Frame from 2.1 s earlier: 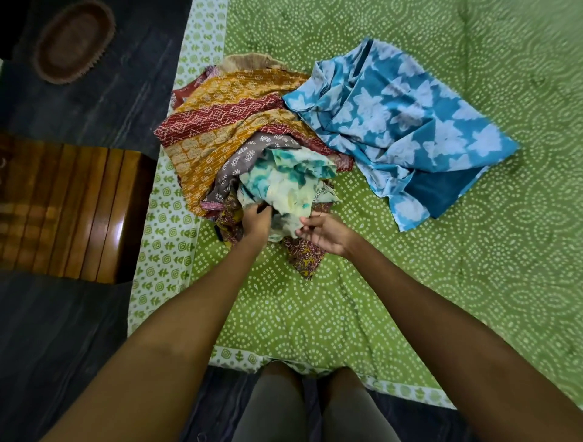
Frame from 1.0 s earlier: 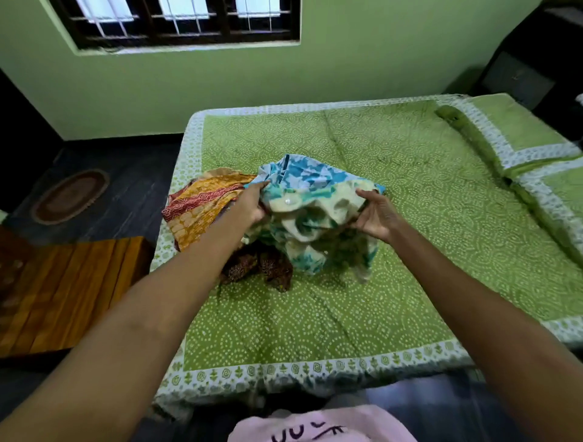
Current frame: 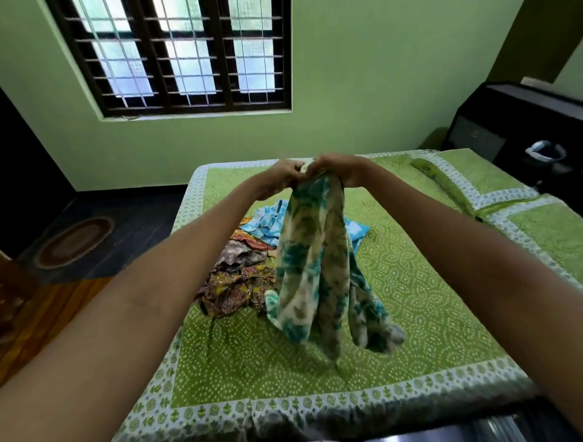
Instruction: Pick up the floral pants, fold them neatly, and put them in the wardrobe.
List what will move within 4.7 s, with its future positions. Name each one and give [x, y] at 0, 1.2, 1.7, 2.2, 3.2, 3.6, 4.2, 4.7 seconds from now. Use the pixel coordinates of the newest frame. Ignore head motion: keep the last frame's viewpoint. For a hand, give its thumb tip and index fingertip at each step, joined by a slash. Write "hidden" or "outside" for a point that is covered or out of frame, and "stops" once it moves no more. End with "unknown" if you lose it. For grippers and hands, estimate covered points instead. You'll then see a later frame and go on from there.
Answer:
cream and teal floral garment: [317, 264] [309, 214] [290, 223] [285, 235] [308, 215] [308, 230] [310, 232] [316, 197]
left hand: [308, 187]/[316, 184] [267, 144]/[266, 152] [315, 183]/[309, 188] [273, 157]/[276, 160] [251, 171]/[251, 172] [256, 173]/[258, 178] [256, 182]/[255, 184] [253, 136]/[256, 139]
right hand: [304, 180]/[302, 183] [378, 179]/[378, 185] unknown

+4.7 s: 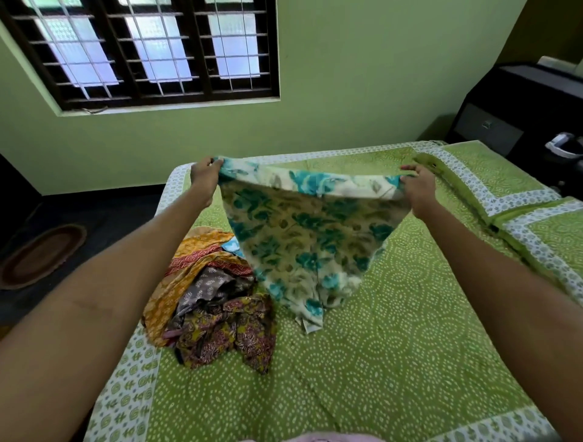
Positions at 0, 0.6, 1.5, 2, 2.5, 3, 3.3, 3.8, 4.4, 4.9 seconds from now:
cream and teal floral garment: [310, 237] [308, 332] [304, 307] [306, 306] [312, 303] [301, 286] [302, 289] [306, 280] [306, 241] [303, 251]
left hand: [221, 157]/[226, 161] [230, 372]/[229, 378] [300, 338]/[293, 347] [307, 315]/[294, 330] [284, 258]/[279, 267] [271, 248]/[262, 251] [271, 250]/[278, 256] [273, 248]/[271, 239] [279, 154]/[272, 151] [274, 160]/[264, 160]
right hand: [403, 178]/[399, 168] [394, 390]/[395, 391] [305, 340]/[314, 331] [314, 339]/[309, 325] [343, 325]/[344, 321] [353, 278]/[345, 276] [343, 285]/[355, 288] [359, 245]/[363, 249] [372, 151]/[375, 162] [370, 165]/[372, 170]

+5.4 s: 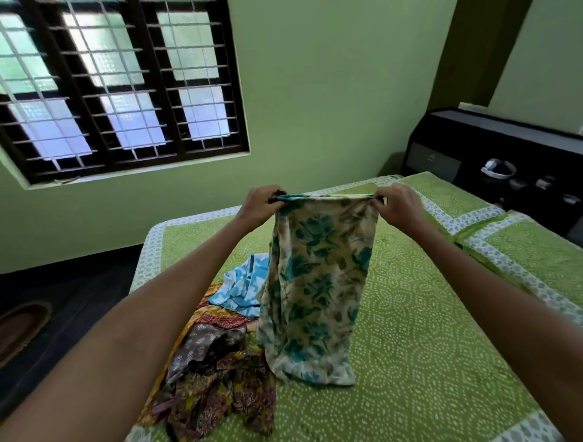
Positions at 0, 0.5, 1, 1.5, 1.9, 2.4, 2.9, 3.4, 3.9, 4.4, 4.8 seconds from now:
cream and teal floral garment: [317, 287] [386, 275] [441, 242] [453, 178] [440, 243] [430, 307] [432, 330] [430, 326] [425, 324] [433, 326] [432, 330]
left hand: [281, 204]/[284, 197] [363, 178]/[365, 176] [412, 161]/[409, 161] [431, 139]/[428, 136] [423, 273]/[421, 270] [418, 374]/[416, 372] [433, 424]/[433, 423] [416, 372]/[406, 365] [410, 364]/[402, 364] [401, 348]/[400, 345] [390, 327]/[386, 331]
right hand: [376, 200]/[379, 201] [461, 178]/[461, 182] [492, 160]/[490, 165] [508, 139]/[502, 140] [491, 280]/[488, 276] [492, 398]/[486, 389] outside/[505, 434] [456, 386]/[451, 370] [449, 395]/[448, 372] [418, 368]/[411, 355] [408, 351]/[411, 345]

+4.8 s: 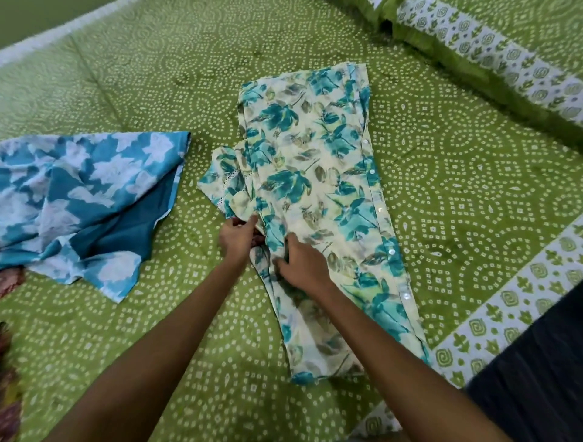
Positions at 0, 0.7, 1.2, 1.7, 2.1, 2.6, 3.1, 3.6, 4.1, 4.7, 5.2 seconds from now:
cream and teal floral garment: [319, 205] [311, 213] [307, 205] [308, 206] [298, 207] [300, 216] [293, 218] [293, 218] [295, 220] [276, 228] [274, 230]
blue garment with white flowers: [82, 205] [82, 205] [82, 205] [82, 205] [82, 205] [82, 205] [26, 212] [1, 212] [40, 203] stops
left hand: [253, 217]/[249, 225] [239, 213]/[240, 220] [251, 211]/[265, 212] [243, 202]/[235, 198] [213, 210]/[203, 210] [194, 209]/[192, 215] [157, 198]/[166, 181] [55, 205]/[50, 190] [154, 221]/[171, 207] [181, 246]/[180, 252] [163, 262]/[166, 254]
right hand: [277, 254]/[286, 240] [258, 241]/[266, 224] [257, 214]/[255, 206] [271, 197]/[269, 197] [218, 231]/[227, 224] [216, 252]/[222, 241] [113, 264]/[136, 242] [61, 299]/[65, 271] [183, 247]/[182, 220] [123, 273]/[130, 265] [132, 293]/[142, 290]

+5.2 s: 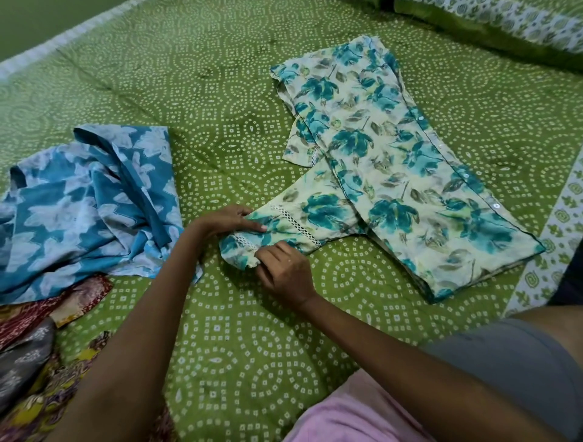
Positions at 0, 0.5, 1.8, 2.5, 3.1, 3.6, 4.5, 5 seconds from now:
left hand: [264, 232]/[260, 226] [277, 206]/[269, 197] [269, 187]/[258, 192] [264, 221]/[255, 208] [240, 218]/[230, 221] [235, 237]/[229, 255] [200, 263]/[203, 263] [217, 267]/[206, 270]
right hand: [258, 259]/[260, 257] [302, 223]/[303, 216] [291, 243]/[286, 221] [370, 160]/[366, 160] [377, 148]/[381, 147] [323, 163]/[320, 158] [277, 278]/[257, 255] [303, 265]/[294, 239]

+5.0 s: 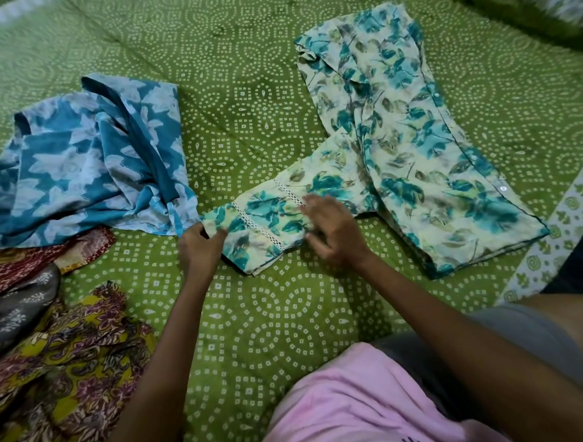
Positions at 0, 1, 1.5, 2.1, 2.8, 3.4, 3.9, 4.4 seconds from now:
cream and teal floral garment: [392, 150] [400, 151] [387, 152] [381, 144] [379, 144] [378, 141] [387, 138] [388, 139]
left hand: [221, 228]/[210, 231] [372, 106]/[360, 111] [337, 60]/[338, 62] [311, 30]/[314, 21] [309, 59]/[304, 59] [335, 103]/[320, 103] [357, 137]/[358, 111] [397, 212]/[388, 182]
right hand: [308, 232]/[300, 206] [367, 142]/[364, 133] [358, 135]/[355, 130] [360, 131]/[354, 120] [359, 133]/[353, 119] [365, 167]/[365, 150] [411, 197]/[447, 185] [459, 214]/[509, 210]

